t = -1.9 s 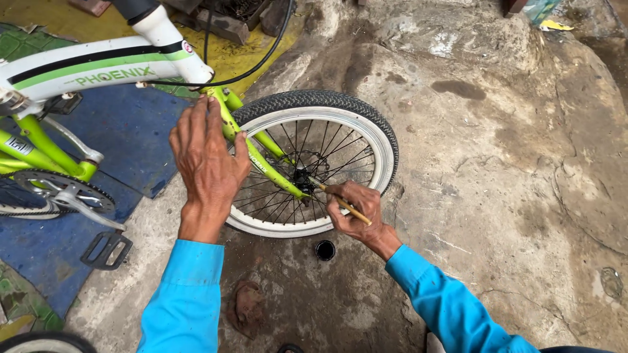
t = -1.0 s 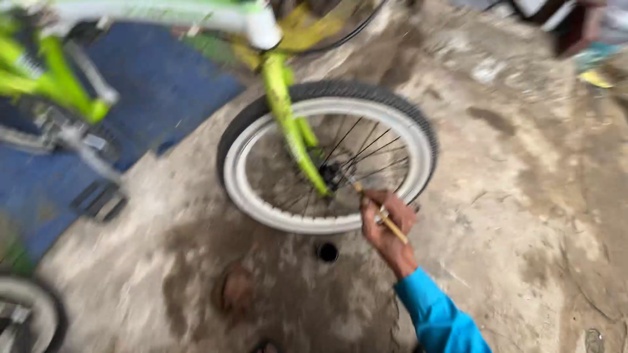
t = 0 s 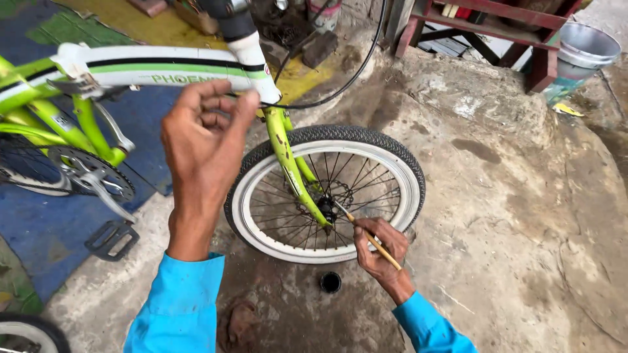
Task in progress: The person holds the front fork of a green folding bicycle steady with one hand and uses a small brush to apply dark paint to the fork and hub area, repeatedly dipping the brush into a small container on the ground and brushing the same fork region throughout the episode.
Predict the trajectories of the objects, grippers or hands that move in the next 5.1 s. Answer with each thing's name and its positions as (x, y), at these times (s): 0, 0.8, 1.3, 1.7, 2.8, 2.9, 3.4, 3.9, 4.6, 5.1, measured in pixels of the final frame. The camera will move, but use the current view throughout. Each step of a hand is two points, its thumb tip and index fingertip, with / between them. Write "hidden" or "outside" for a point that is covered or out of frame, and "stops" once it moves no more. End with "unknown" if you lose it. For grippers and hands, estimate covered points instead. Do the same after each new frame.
small wooden paintbrush: (367, 235) (412, 224) (387, 240) (380, 242) (379, 239) (381, 236) (378, 225) (429, 229) (432, 223) (432, 233)
left hand: (253, 101)/(232, 89) (303, 151)/(274, 150) (297, 158)/(278, 160) (294, 161)/(280, 160) (292, 161)/(277, 162) (290, 162)/(276, 162) (289, 162)/(279, 161) (294, 148)/(281, 152) stops
right hand: (359, 225)/(358, 222) (409, 214)/(405, 215) (383, 231)/(379, 230) (375, 235)/(372, 232) (373, 233)/(372, 230) (374, 228)/(372, 225) (373, 221)/(371, 219) (441, 205)/(418, 222) (402, 221)/(421, 201) (400, 215)/(411, 202)

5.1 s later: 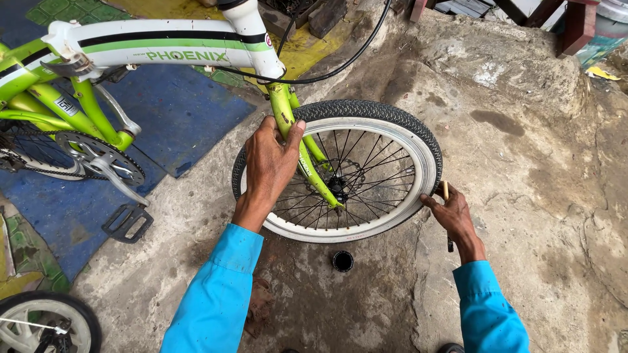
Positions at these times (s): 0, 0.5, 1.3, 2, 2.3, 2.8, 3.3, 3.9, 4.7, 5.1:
small wooden paintbrush: (447, 211) (447, 213) (448, 211) (460, 177) (466, 164) (449, 204) (464, 181) (447, 204) (440, 214) (451, 157)
left hand: (301, 124)/(291, 133) (301, 124)/(291, 133) (289, 115)/(304, 126) (285, 109)/(300, 121) stops
right hand: (414, 193)/(426, 179) (415, 192)/(423, 179) (415, 191)/(427, 175) (424, 172)/(438, 152) (431, 164)/(450, 142) (416, 188)/(423, 175) (429, 171)/(444, 153) (417, 179)/(427, 169) (405, 184)/(409, 187) (421, 151)/(433, 133)

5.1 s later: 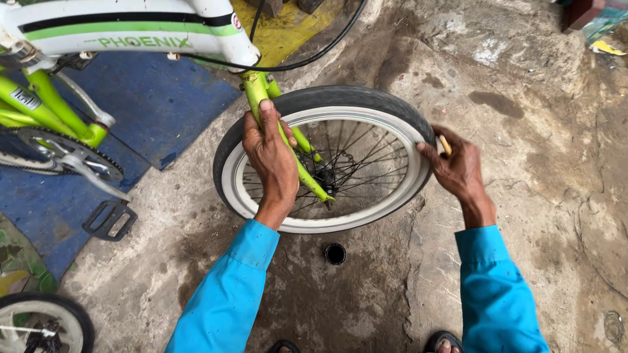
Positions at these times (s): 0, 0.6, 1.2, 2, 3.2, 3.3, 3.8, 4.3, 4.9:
small wooden paintbrush: (446, 148) (477, 189) (384, 222) (354, 241) (348, 246) (348, 245) (350, 245) (357, 240) (396, 203)
left hand: (264, 104)/(282, 114) (265, 105)/(283, 114) (278, 109)/(281, 116) (258, 119)/(236, 102) (292, 137)/(267, 104) (292, 136)/(266, 104) (283, 133)/(266, 103) (282, 132)/(265, 104) (277, 136)/(260, 106)
right hand: (414, 143)/(427, 122) (483, 149)/(455, 163) (372, 222)/(376, 229) (339, 250)/(340, 244) (336, 251)/(339, 247) (337, 251)/(338, 247) (337, 248)/(337, 246) (341, 245)/(344, 244) (400, 190)/(393, 194)

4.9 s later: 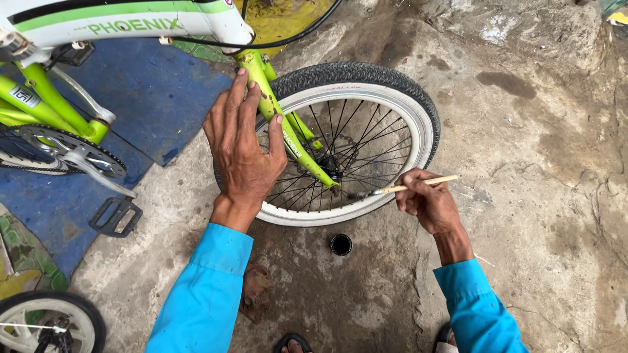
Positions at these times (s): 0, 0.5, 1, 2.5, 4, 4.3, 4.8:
small wooden paintbrush: (402, 187) (388, 161) (373, 158) (364, 161) (384, 158) (361, 151) (356, 156)
left hand: (276, 120)/(256, 87) (278, 116)/(257, 87) (279, 115)/(258, 86) (282, 116)/(259, 88) (308, 108)/(285, 78) (306, 103)/(292, 82) (306, 104)/(295, 81)
right hand: (406, 173)/(399, 178) (380, 158)/(376, 160) (362, 159)/(359, 157) (360, 164)/(354, 159) (378, 156)/(382, 155) (348, 156)/(351, 148) (345, 164)/(343, 156)

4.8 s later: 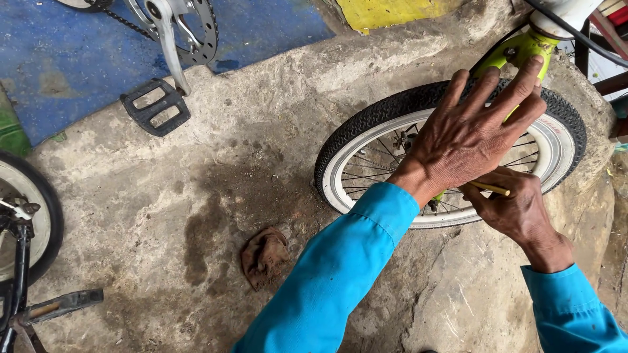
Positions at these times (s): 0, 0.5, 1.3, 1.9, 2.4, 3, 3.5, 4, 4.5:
small wooden paintbrush: (485, 186) (490, 187) (499, 185) (503, 169) (515, 150) (512, 155) (510, 159) (529, 177) (471, 234)
left hand: (514, 121)/(530, 95) (513, 122)/(532, 97) (517, 123)/(535, 96) (520, 124)/(535, 97) (520, 128)/(539, 100) (521, 123)/(541, 98) (518, 125)/(533, 100) (499, 130)/(511, 88) (483, 129)/(499, 85)
right hand: (466, 187)/(467, 178) (470, 186)/(467, 180) (479, 186)/(478, 179) (474, 188)/(472, 171) (484, 173)/(481, 157) (477, 167)/(475, 138) (481, 179)/(475, 165) (526, 177)/(518, 171) (482, 236)/(470, 230)

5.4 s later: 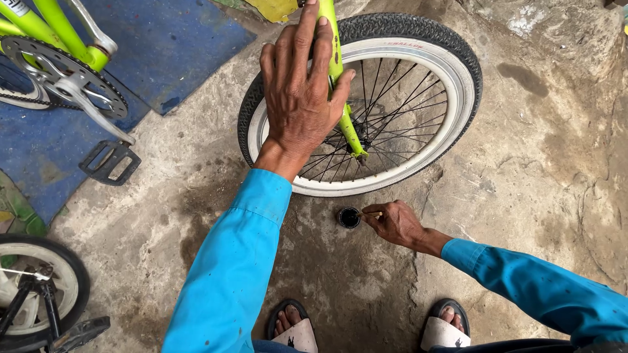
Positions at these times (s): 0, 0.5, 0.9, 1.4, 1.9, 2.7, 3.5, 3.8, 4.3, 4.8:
small wooden paintbrush: (369, 214) (372, 219) (377, 218) (432, 161) (421, 140) (403, 144) (410, 141) (403, 144) stops
left hand: (351, 71)/(327, 23) (349, 74)/(323, 24) (342, 77)/(319, 25) (340, 76)/(317, 26) stops
right hand: (363, 217)/(363, 211) (367, 220)/(363, 216) (373, 222)/(372, 218) (452, 155)/(441, 155) (435, 137)/(424, 136) (412, 145)/(404, 139) (419, 144)/(412, 137) (411, 147)/(405, 139) stops

